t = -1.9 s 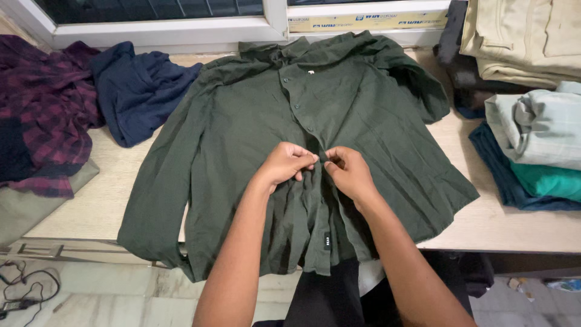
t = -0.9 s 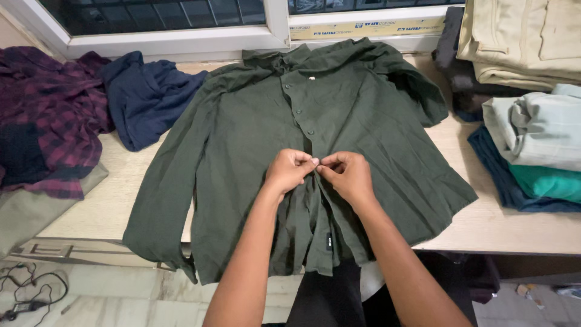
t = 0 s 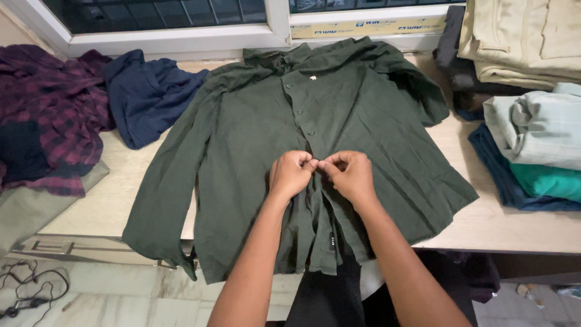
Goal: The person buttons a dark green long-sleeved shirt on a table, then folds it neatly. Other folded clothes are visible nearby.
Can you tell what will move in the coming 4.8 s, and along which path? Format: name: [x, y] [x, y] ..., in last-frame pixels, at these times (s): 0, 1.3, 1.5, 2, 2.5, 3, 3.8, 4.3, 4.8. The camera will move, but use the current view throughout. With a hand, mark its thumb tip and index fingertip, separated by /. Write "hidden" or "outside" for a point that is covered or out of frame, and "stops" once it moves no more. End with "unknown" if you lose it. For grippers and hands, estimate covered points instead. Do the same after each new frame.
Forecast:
dark green long-sleeved shirt: [311, 150] [308, 160] stops
left hand: [317, 161]/[310, 164] [321, 211]/[316, 210] [321, 211]/[315, 215] [337, 206]/[334, 215] [334, 208]/[336, 214] [332, 208]/[335, 216] [333, 209]/[330, 216] [331, 207]/[327, 205] [333, 209]/[324, 213]
right hand: [321, 163]/[326, 166] [353, 213]/[342, 207] [352, 214]/[339, 202] [345, 209]/[345, 204] [347, 216]/[343, 213] [347, 220]/[340, 212] [340, 217]/[341, 214] [341, 212]/[340, 213] [344, 211]/[344, 216]

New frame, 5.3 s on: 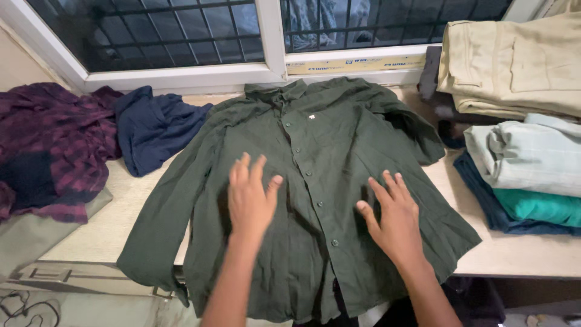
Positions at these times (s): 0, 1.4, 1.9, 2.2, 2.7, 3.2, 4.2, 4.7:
dark green long-sleeved shirt: [310, 193] [316, 219] [309, 207] [310, 203] [311, 195] stops
left hand: [279, 178]/[261, 156] [281, 202]/[265, 187] [263, 120]/[260, 124] [269, 123]/[256, 122] [264, 119]/[262, 117] [278, 132]/[256, 103] [259, 115]/[260, 119] [255, 113]/[259, 113]
right hand: [362, 204]/[373, 184] [385, 243]/[393, 220] [337, 124]/[338, 120] [330, 119]/[335, 129] [313, 122]/[327, 131] [326, 126]/[335, 111] [337, 119]/[331, 107] [337, 121]/[334, 108]

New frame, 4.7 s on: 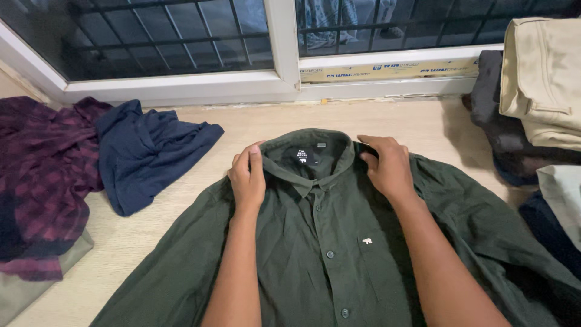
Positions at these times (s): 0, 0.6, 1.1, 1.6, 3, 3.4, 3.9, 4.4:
dark green long-sleeved shirt: [330, 253] [329, 253] [333, 255] [329, 252] [331, 264] [331, 273] [335, 280] [335, 290]
left hand: [256, 148]/[262, 143] [258, 159]/[255, 143] [257, 176]/[251, 169] [238, 160]/[239, 157] [231, 195]/[217, 185] [216, 201]/[210, 197] [217, 203]/[210, 197] [221, 215]/[215, 215]
right hand: [363, 155]/[360, 137] [377, 150]/[381, 148] [382, 157]/[382, 149] [392, 139]/[391, 138] [399, 152]/[411, 153] [433, 153]/[429, 147] [424, 169]/[436, 155] [443, 149]/[455, 139]

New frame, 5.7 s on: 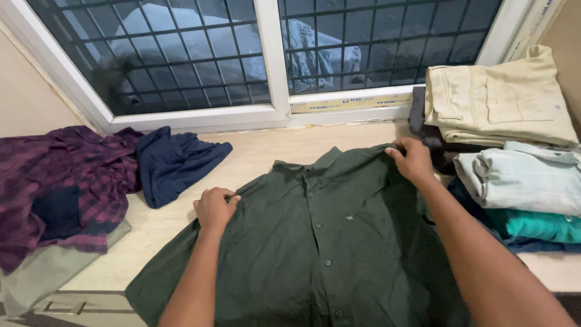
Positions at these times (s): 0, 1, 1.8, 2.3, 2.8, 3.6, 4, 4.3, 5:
dark green long-sleeved shirt: [318, 250] [314, 184] [324, 202] [323, 198] [348, 151] [316, 231] [301, 235] [293, 225] [289, 230]
left hand: [238, 197]/[232, 195] [144, 50]/[133, 47] [188, 86]/[195, 96] [189, 54]/[200, 59] outside [218, 197]/[200, 194] [258, 244]/[242, 198] [223, 227]/[228, 190] [201, 170]/[206, 160]
right hand: [387, 149]/[395, 144] [449, 7]/[462, 20] [449, 59]/[453, 59] [460, 52]/[455, 58] outside [362, 176]/[368, 169] [328, 247]/[320, 196] [332, 199]/[328, 173] [347, 179]/[352, 160]

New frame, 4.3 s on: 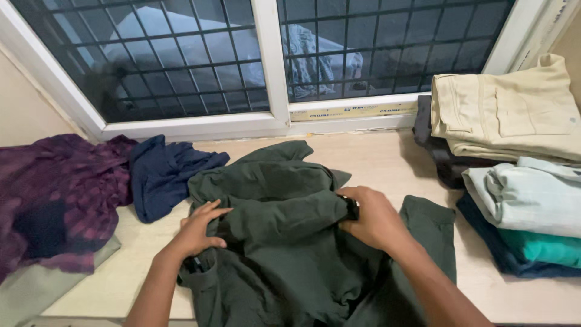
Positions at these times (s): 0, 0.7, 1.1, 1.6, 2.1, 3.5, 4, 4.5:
dark green long-sleeved shirt: [300, 250] [294, 250] [292, 246] [304, 226] [303, 237] [308, 246] [306, 247] [298, 251]
left hand: [224, 249]/[230, 209] [202, 187]/[207, 176] [221, 197]/[206, 200] [200, 153]/[176, 138] [248, 231]/[235, 234] [299, 256]/[293, 254] [367, 308]/[323, 295] outside
right hand: [343, 226]/[339, 197] [356, 198]/[361, 177] [316, 196]/[324, 173] [374, 142]/[379, 103] [386, 226]/[399, 228] outside/[400, 326] [387, 247]/[412, 211] [405, 199]/[432, 170]

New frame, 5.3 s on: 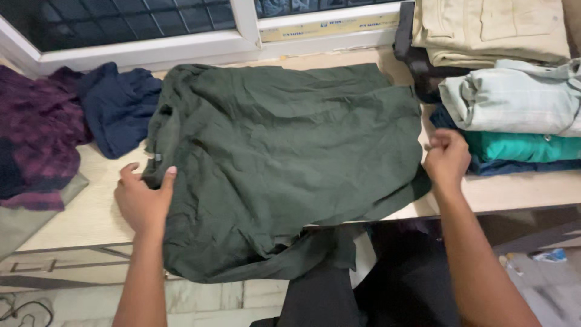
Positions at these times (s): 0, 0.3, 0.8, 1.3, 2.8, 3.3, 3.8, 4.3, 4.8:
dark green long-sleeved shirt: [286, 163] [286, 164] [293, 168] [297, 163] [267, 128] [264, 132] [272, 134] [277, 133] [280, 141]
left hand: [176, 173]/[136, 168] [176, 198]/[153, 208] [159, 216]/[153, 217] [130, 197]/[125, 200] [171, 110]/[171, 119] [154, 176]/[140, 181] [160, 183]/[147, 182] [195, 178]/[192, 171] [227, 189]/[226, 181]
right hand: [435, 140]/[437, 133] [420, 170]/[423, 167] [462, 184]/[468, 181] [489, 183]/[498, 182] [388, 75]/[383, 83] [390, 99]/[388, 106] [395, 147]/[405, 147] [408, 145]/[417, 146] [412, 160]/[418, 155]

